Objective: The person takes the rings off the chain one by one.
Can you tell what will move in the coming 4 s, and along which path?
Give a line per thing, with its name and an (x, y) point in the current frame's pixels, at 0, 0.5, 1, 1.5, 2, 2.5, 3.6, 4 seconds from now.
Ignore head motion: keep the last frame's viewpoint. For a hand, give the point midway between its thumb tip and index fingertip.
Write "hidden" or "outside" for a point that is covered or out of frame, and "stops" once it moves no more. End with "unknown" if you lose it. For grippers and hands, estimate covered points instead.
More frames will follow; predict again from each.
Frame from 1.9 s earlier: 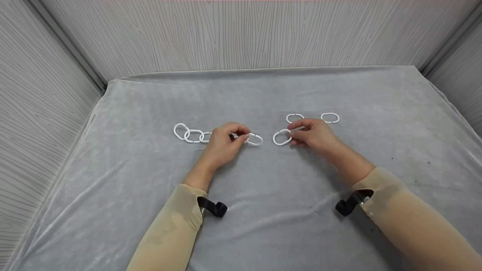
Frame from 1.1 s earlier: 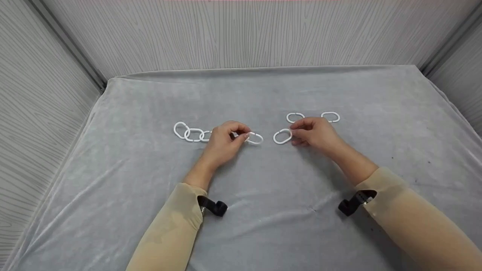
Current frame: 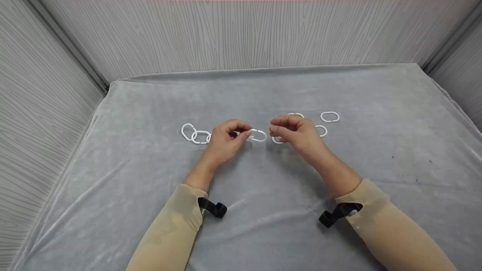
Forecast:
white oval plastic ring: (257, 135) (260, 134) (260, 134) (261, 134) (261, 135) (262, 135) (269, 127) (269, 127)

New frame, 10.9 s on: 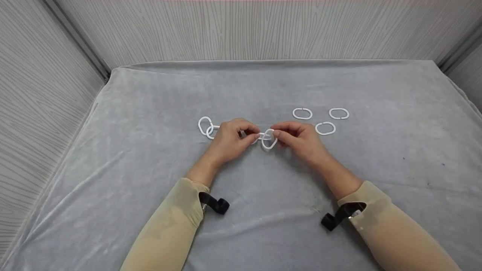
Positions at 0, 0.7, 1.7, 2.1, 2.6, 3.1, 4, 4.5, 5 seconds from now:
white oval plastic ring: (269, 139) (269, 140) (268, 138) (271, 131) (312, 114) (344, 117) (350, 128) stops
right hand: (269, 128) (270, 128) (270, 127) (275, 120) (315, 103) (346, 107) (352, 118) stops

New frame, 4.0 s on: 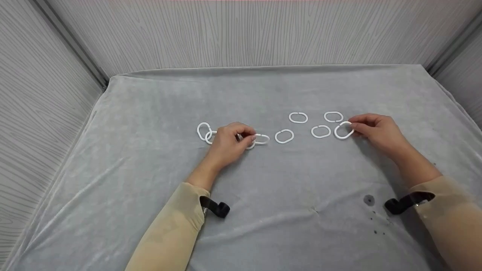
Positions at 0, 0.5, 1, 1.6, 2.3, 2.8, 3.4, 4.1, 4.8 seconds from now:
right hand: (346, 121) (346, 121) (348, 120) (331, 108) (282, 116) (271, 126) (267, 129) stops

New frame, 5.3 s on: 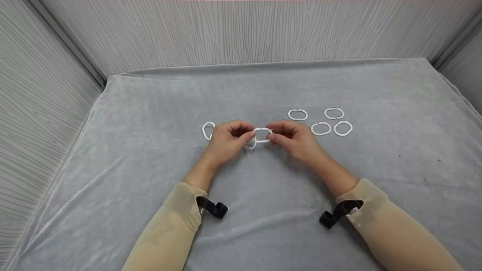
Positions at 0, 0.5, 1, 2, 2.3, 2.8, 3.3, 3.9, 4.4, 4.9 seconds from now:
white plastic ring chain: (212, 132) (232, 135) (233, 135) (234, 135) (234, 135) (234, 136) (235, 135) (245, 135) (247, 135) (250, 136)

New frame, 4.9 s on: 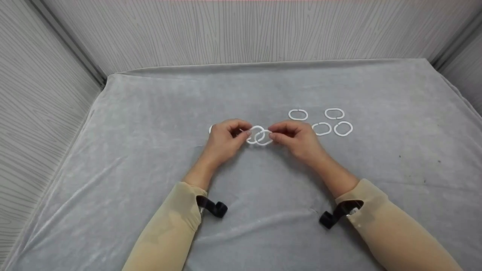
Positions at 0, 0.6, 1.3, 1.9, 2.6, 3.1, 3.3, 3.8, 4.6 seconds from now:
white oval plastic ring: (264, 137) (262, 140) (262, 141) (261, 141) (261, 141) (262, 143) (263, 141) (269, 131) (274, 116)
right hand: (266, 130) (264, 133) (262, 136) (262, 138) (262, 138) (263, 136) (265, 132) (272, 122) (275, 106)

